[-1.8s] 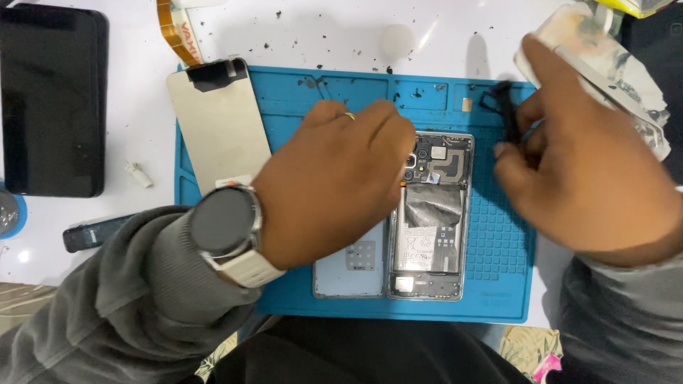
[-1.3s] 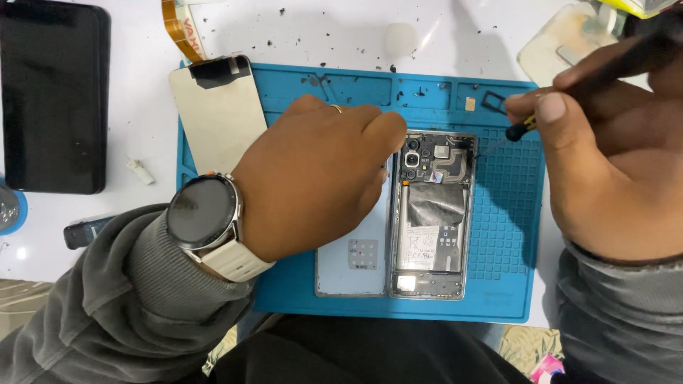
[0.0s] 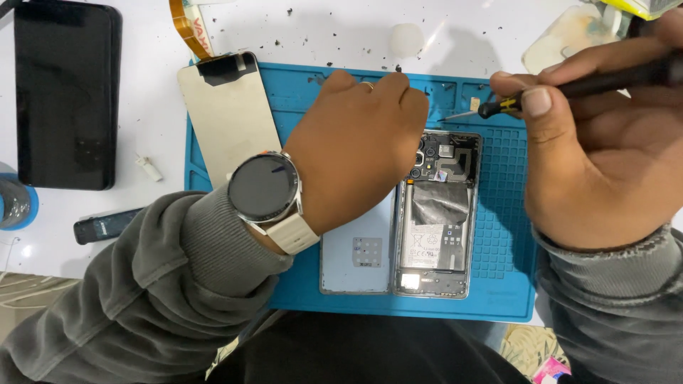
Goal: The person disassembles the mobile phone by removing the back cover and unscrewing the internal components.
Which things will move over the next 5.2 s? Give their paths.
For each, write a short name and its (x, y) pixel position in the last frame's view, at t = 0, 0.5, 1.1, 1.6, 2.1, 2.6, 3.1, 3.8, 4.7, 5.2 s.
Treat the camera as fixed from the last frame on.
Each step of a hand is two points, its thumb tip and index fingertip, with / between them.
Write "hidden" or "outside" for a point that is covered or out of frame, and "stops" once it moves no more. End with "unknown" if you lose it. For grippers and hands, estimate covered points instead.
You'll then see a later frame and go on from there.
black and yellow precision screwdriver: (566, 92) (553, 100) (525, 110) (505, 120) (493, 117) (480, 142) (505, 111) (546, 73) (505, 120) (502, 127)
left hand: (394, 114)/(398, 132) (399, 113)/(401, 130) (410, 117)/(399, 124) (407, 125)/(396, 132) (405, 127)/(397, 134) (403, 132)/(396, 135) (408, 124)/(399, 131) (398, 110)/(394, 132) (385, 133)/(382, 128) (373, 142)/(374, 154)
right hand: (537, 81)/(641, 19) (513, 94)/(619, 38) (496, 115)/(607, 43) (474, 134)/(519, 74) (478, 144)/(521, 66) (452, 157)/(505, 97) (486, 135)/(540, 71) (518, 92)/outside (484, 154)/(519, 79) (496, 144)/(562, 79)

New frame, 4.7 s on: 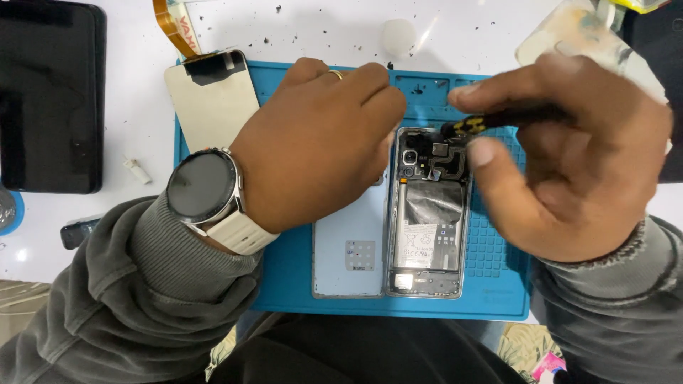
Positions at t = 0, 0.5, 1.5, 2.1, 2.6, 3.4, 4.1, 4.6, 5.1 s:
black and yellow precision screwdriver: (502, 118) (498, 126) (557, 107) (523, 133) (475, 147) (447, 145) (465, 136) (460, 173) (488, 164)
left hand: (381, 133)/(379, 128) (370, 142)/(370, 154) (379, 144)/(382, 148) (379, 143)/(374, 149) (386, 142)/(382, 145) (385, 143)/(381, 148) (386, 143)/(389, 143) (420, 174)/(396, 201) (421, 163)/(422, 194)
right hand: (481, 153)/(515, 77) (492, 143)/(558, 78) (539, 120)/(626, 21) (514, 139)/(581, 67) (465, 156)/(461, 122) (456, 158)/(465, 147) (475, 147)/(473, 128) (442, 170)/(446, 167) (445, 160)/(447, 150)

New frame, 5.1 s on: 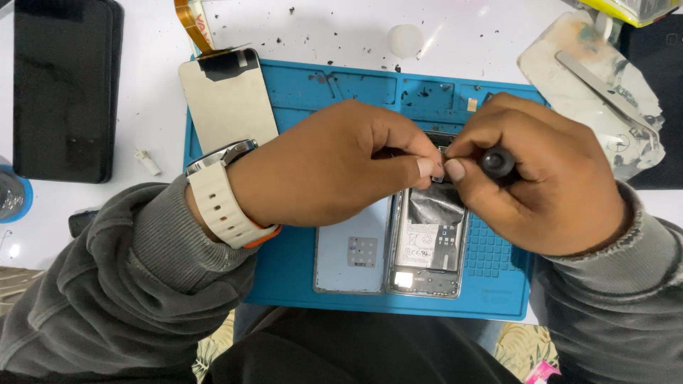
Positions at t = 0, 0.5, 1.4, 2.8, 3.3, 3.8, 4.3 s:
black and yellow precision screwdriver: (496, 165) (542, 135) (422, 204) (494, 143) (474, 134) (506, 134) (509, 147)
left hand: (433, 162)/(432, 193) (415, 132)/(381, 162) (379, 65)/(358, 101) (394, 82)/(378, 108) (410, 157)/(415, 133) (409, 171)/(414, 140) (402, 132)/(398, 112)
right hand: (454, 161)/(457, 151) (488, 131)/(493, 128) (417, 177)/(402, 162) (487, 156)/(498, 137) (482, 148)/(506, 146) (494, 153)/(524, 155) (486, 151)/(484, 143)

